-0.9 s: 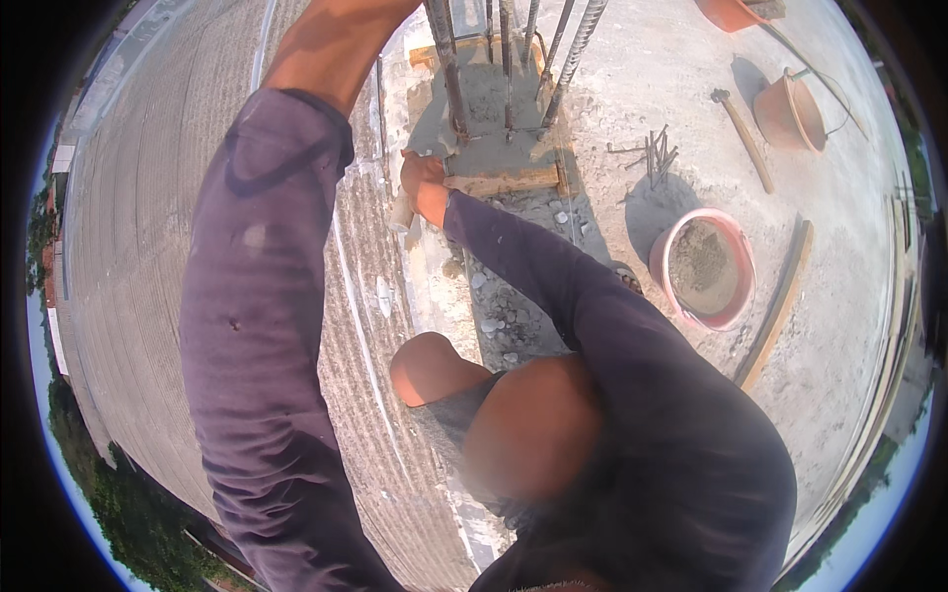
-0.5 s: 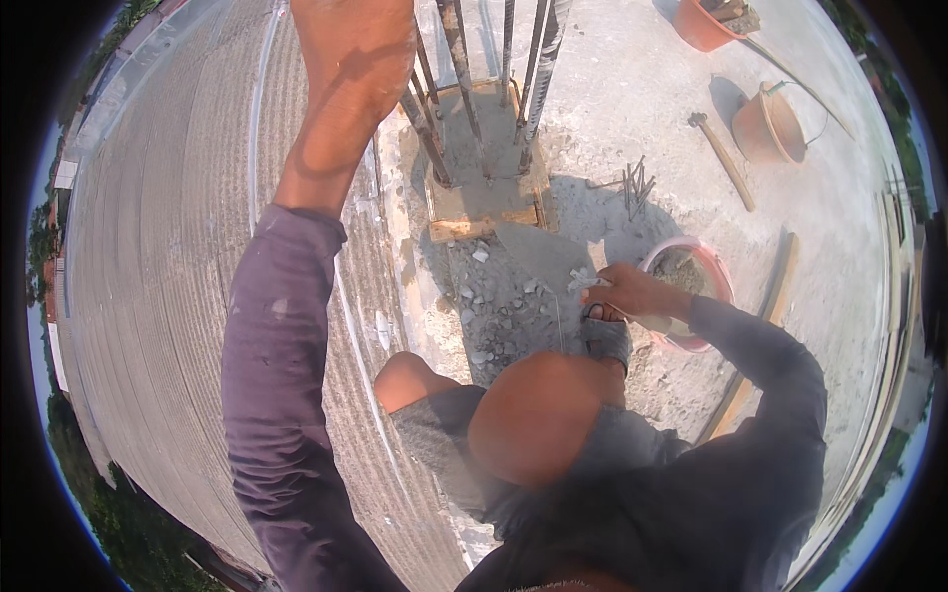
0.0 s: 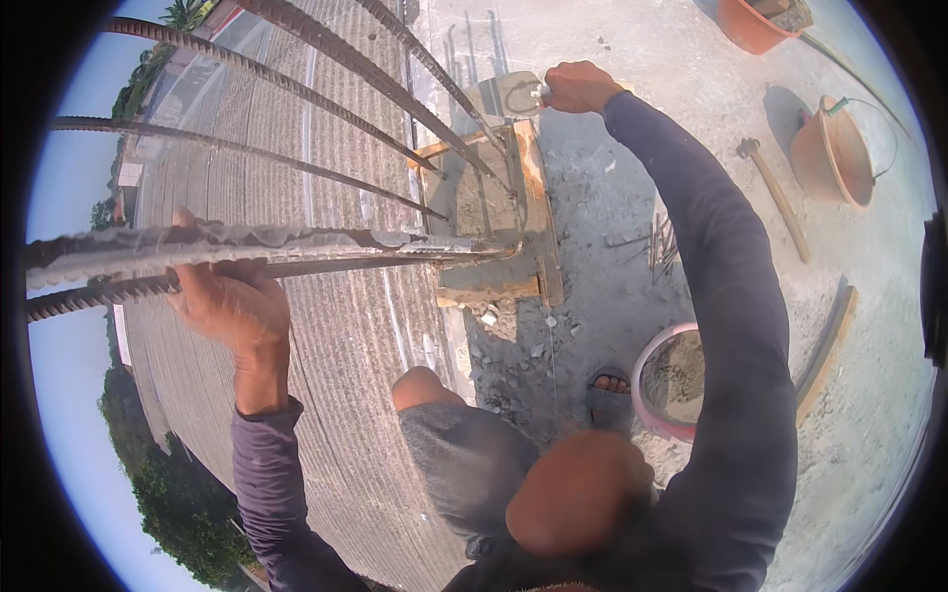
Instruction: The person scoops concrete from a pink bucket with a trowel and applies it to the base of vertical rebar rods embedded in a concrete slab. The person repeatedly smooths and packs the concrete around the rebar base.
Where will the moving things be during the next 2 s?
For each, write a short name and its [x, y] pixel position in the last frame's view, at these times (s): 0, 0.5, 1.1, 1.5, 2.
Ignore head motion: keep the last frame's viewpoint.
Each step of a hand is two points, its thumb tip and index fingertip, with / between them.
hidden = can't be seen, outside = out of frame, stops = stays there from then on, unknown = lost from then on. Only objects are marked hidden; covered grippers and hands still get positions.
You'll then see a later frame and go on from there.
metal trowel with wooden handle: [517, 95] [502, 136] [569, 202] [585, 263] [592, 311]
left hand: [177, 231]/[199, 240] [193, 255]/[192, 276] [194, 201]/[218, 229] [212, 184]/[235, 200] [265, 160]/[263, 170]
right hand: [546, 99]/[561, 92] [523, 124]/[522, 120] [600, 206]/[610, 195] [619, 265]/[628, 257] [624, 320]/[638, 322]

